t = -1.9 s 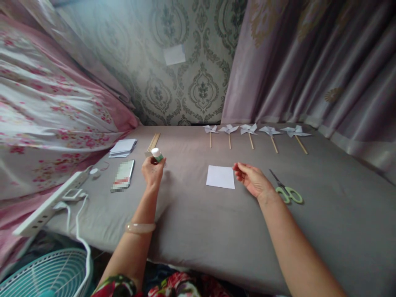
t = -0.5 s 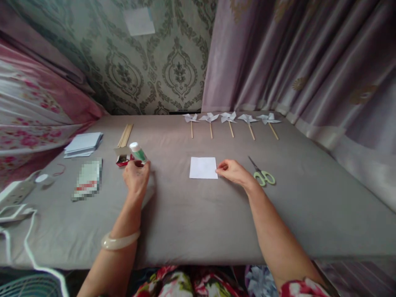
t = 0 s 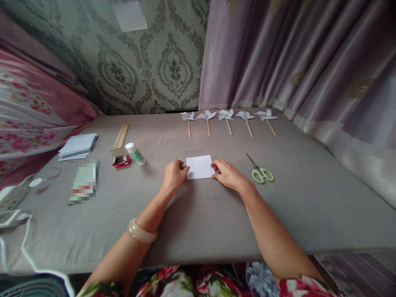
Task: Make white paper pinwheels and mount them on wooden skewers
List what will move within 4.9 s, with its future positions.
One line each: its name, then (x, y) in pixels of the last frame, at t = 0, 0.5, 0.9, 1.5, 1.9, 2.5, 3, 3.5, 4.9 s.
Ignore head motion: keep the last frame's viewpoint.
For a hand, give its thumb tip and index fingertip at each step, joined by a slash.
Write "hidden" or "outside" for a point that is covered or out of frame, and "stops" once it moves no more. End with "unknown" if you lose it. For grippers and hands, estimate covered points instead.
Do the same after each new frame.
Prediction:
left hand: (187, 168)/(185, 165) (193, 168)/(192, 172) (188, 171)/(190, 171) (186, 176)/(193, 176) (191, 173)/(193, 174) (191, 174)/(196, 171) (189, 176)/(197, 168) (189, 176)/(197, 168) (191, 173)/(197, 169)
right hand: (213, 176)/(210, 169) (213, 172)/(207, 168) (201, 180)/(202, 168) (197, 178)/(198, 180) (199, 174)/(199, 177) (201, 170)/(201, 173) (202, 170)/(202, 173) (202, 169)/(202, 172) (203, 166)/(204, 169)

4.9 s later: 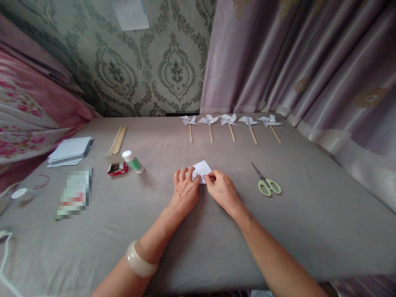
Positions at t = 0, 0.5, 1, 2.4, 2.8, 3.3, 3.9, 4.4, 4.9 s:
left hand: (194, 184)/(200, 179) (195, 183)/(203, 179) (203, 185)/(203, 184) (186, 179)/(192, 178) (184, 182)/(192, 181) (189, 176)/(189, 175) (193, 179)/(195, 180) stops
right hand: (207, 176)/(207, 178) (218, 171)/(217, 172) (219, 172)/(218, 173) (205, 186)/(200, 181) (199, 189)/(198, 190) (199, 190)/(197, 192) (200, 190)/(198, 192) (205, 185)/(201, 187) (207, 181)/(201, 178)

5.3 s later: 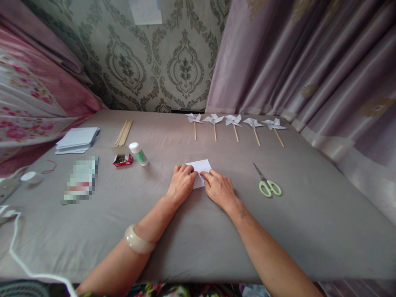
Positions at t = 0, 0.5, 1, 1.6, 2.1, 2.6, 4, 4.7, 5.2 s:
left hand: (196, 177)/(197, 178) (196, 177)/(197, 178) (193, 176)/(196, 177) (191, 175)/(195, 171) (192, 178)/(192, 169) (191, 174)/(190, 169) (195, 179)/(199, 178) (196, 180)/(200, 178) (196, 181)/(202, 179)
right hand: (207, 179)/(200, 175) (204, 176)/(201, 180) (204, 175)/(201, 177) (201, 189)/(202, 182) (199, 188)/(200, 184) (200, 188)/(198, 185) (205, 181)/(203, 183) stops

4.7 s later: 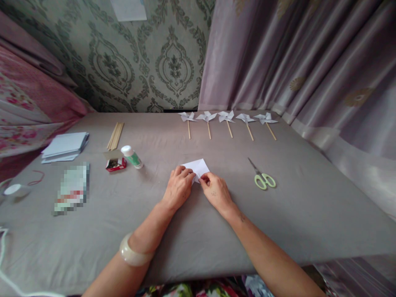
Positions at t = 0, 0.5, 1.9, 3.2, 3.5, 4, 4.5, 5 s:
left hand: (193, 179)/(197, 177) (192, 180)/(199, 178) (193, 181)/(199, 179) (195, 185)/(196, 188) (194, 187)/(195, 189) (194, 187)/(195, 190) (192, 182)/(191, 183) (188, 180)/(184, 184)
right hand: (201, 180)/(200, 180) (201, 180)/(199, 180) (201, 180)/(199, 180) (201, 179)/(198, 183) (201, 179)/(199, 183) (200, 178)/(200, 181) (206, 172)/(199, 172) (217, 173)/(212, 169)

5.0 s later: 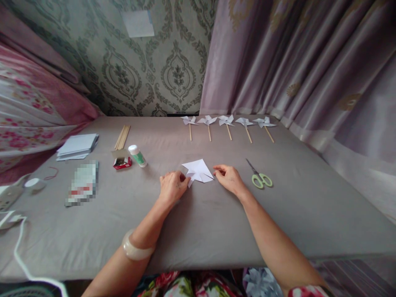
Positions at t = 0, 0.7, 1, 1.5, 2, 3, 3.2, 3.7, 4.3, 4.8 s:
left hand: (189, 178)/(185, 182) (182, 171)/(183, 172) (183, 169)/(184, 170) (187, 171)/(188, 170) (195, 182)/(196, 183) (195, 181)/(195, 184) (195, 181)/(196, 183) (195, 181)/(197, 183) stops
right hand: (217, 172)/(212, 169) (209, 181)/(202, 176) (205, 180)/(200, 178) (200, 185)/(197, 185) (197, 186)/(196, 187) (200, 179)/(200, 176) (200, 179)/(201, 176) (200, 179)/(200, 177) (199, 178)/(196, 177) (204, 179)/(197, 177)

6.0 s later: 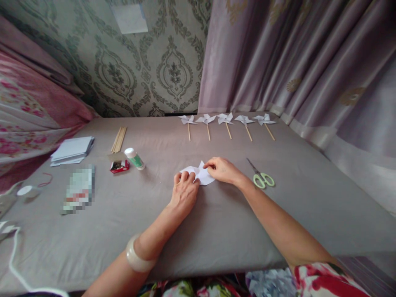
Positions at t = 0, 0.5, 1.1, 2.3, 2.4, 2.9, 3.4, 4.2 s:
left hand: (195, 185)/(198, 186) (196, 186)/(199, 183) (196, 187)/(198, 189) (199, 184)/(203, 184) (197, 184)/(201, 184) (186, 177)/(191, 177) (184, 180)/(191, 178) (187, 178)/(190, 179)
right hand: (209, 169)/(202, 170) (203, 178)/(199, 180) (202, 180)/(199, 183) (214, 172)/(212, 173) (214, 172)/(212, 173) (207, 178)/(201, 174) (199, 186)/(199, 186) (196, 190)/(197, 190)

